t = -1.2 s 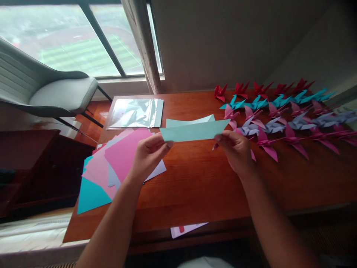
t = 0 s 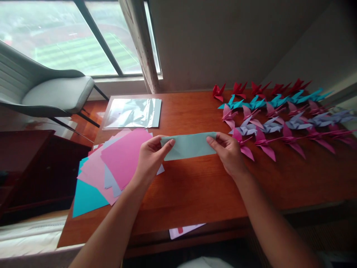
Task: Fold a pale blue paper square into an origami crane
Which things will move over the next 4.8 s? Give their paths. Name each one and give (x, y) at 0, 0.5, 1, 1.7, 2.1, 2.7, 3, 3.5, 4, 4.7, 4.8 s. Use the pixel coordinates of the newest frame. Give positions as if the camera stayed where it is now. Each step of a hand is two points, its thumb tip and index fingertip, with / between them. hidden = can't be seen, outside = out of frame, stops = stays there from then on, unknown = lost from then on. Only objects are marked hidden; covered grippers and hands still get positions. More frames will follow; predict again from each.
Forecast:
right hand: (206, 139)/(206, 141) (212, 134)/(213, 135) (214, 134)/(215, 135) (214, 133)/(214, 135) (214, 135)/(215, 134) (215, 134)/(216, 134) (216, 134)/(217, 134) (216, 134)/(217, 134) (217, 134)/(217, 134) (214, 138)/(215, 136) (216, 140)/(216, 140)

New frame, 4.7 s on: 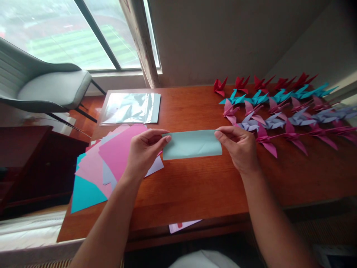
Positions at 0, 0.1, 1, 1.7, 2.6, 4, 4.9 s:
pale blue paper square: (192, 144) (192, 146) (200, 167) (199, 168) (199, 167) (198, 167) (196, 169)
left hand: (173, 139)/(169, 135) (174, 140)/(169, 138) (176, 161)/(177, 163) (181, 164)/(195, 166) (193, 173)/(200, 168) (196, 177)/(201, 168) (177, 191)/(184, 173)
right hand: (215, 133)/(216, 132) (216, 136)/(217, 136) (217, 157)/(216, 160) (214, 159)/(205, 162) (202, 166)/(199, 165) (233, 172)/(223, 163) (204, 171)/(200, 162)

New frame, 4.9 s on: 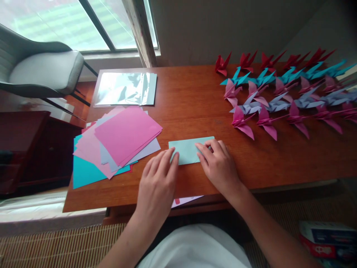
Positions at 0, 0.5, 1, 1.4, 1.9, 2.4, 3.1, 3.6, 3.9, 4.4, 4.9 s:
pale blue paper square: (192, 151) (192, 150) (192, 150) (192, 150) (192, 150) (193, 149) (196, 154) (187, 159) (190, 158) (193, 159) (196, 160)
left hand: (172, 170)/(179, 154) (213, 195)/(201, 162) (211, 194)/(201, 163) (188, 193)/(178, 165) (208, 193)/(197, 162) (210, 194)/(201, 161) (203, 189)/(198, 163) (179, 166)/(183, 169) (185, 164)/(183, 166) (175, 158)/(168, 151) (169, 165)/(176, 155)
right hand: (199, 153)/(196, 145) (205, 157)/(202, 147) (215, 156)/(210, 147) (215, 156)/(209, 148) (211, 157)/(205, 148) (221, 154)/(213, 144) (215, 158)/(220, 139) (204, 184)/(195, 187) (199, 186)/(196, 174) (223, 162)/(211, 157) (218, 162)/(213, 156)

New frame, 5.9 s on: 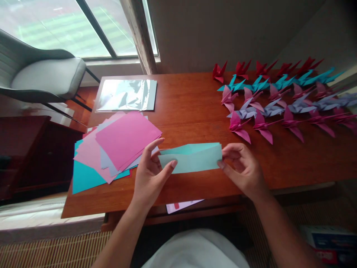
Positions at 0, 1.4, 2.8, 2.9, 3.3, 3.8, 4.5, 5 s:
pale blue paper square: (191, 159) (196, 165) (200, 167) (201, 168) (201, 167) (196, 164) (195, 158) (194, 158)
left hand: (178, 161)/(165, 142) (176, 161)/(171, 157) (179, 163)/(177, 156) (180, 163)/(178, 157) (180, 163)/(179, 157) (177, 159)/(175, 156) (173, 153)/(175, 151) (185, 153)/(188, 153)
right hand: (218, 163)/(222, 153) (219, 155)/(218, 154) (223, 155)/(225, 152) (224, 155)/(226, 152) (224, 155)/(226, 152) (219, 153)/(220, 154) (212, 148)/(211, 149) (205, 148)/(201, 151)

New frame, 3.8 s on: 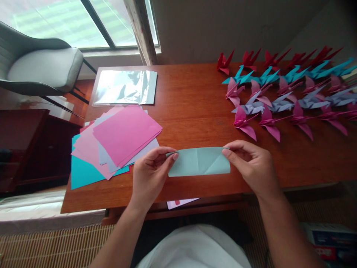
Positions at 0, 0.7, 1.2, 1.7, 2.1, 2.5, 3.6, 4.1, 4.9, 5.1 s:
pale blue paper square: (198, 162) (197, 155) (196, 154) (196, 157) (193, 154) stops
left hand: (178, 155)/(176, 152) (174, 149)/(176, 147) (186, 150)/(189, 150) (192, 150)/(198, 147) (197, 160)/(199, 152) (199, 164)/(200, 153) (190, 166)/(196, 151) (175, 186)/(186, 163) (208, 201)/(201, 167) (208, 199)/(201, 167)
right hand: (222, 150)/(224, 151) (214, 144)/(214, 146) (207, 145)/(203, 147) (202, 145)/(196, 147) (200, 157)/(197, 149) (200, 159)/(198, 148) (197, 191)/(199, 161) (192, 197)/(196, 163) (217, 187)/(220, 161) (206, 184)/(202, 163)

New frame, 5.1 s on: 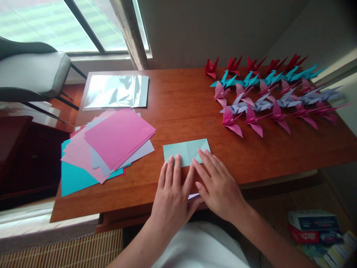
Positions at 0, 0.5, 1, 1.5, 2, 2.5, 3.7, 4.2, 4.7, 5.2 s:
pale blue paper square: (187, 153) (187, 153) (186, 153) (184, 154) (183, 154) (180, 157) (186, 152) (187, 154) stops
left hand: (202, 196)/(194, 165) (190, 194)/(181, 167) (177, 195)/(168, 168) (199, 193)/(194, 168) (209, 194)/(197, 166) (190, 199)/(183, 172) (175, 158)/(176, 146) (175, 153)/(175, 146) (173, 154)/(177, 150) (171, 154)/(178, 150)
right hand: (200, 182)/(195, 161) (194, 180)/(192, 160) (196, 167)/(193, 159) (192, 153)/(190, 138) (188, 149)/(190, 141) (186, 149)/(190, 143) (187, 173)/(181, 166) (205, 147)/(203, 141) (209, 144)/(207, 148) (208, 145)/(203, 146)

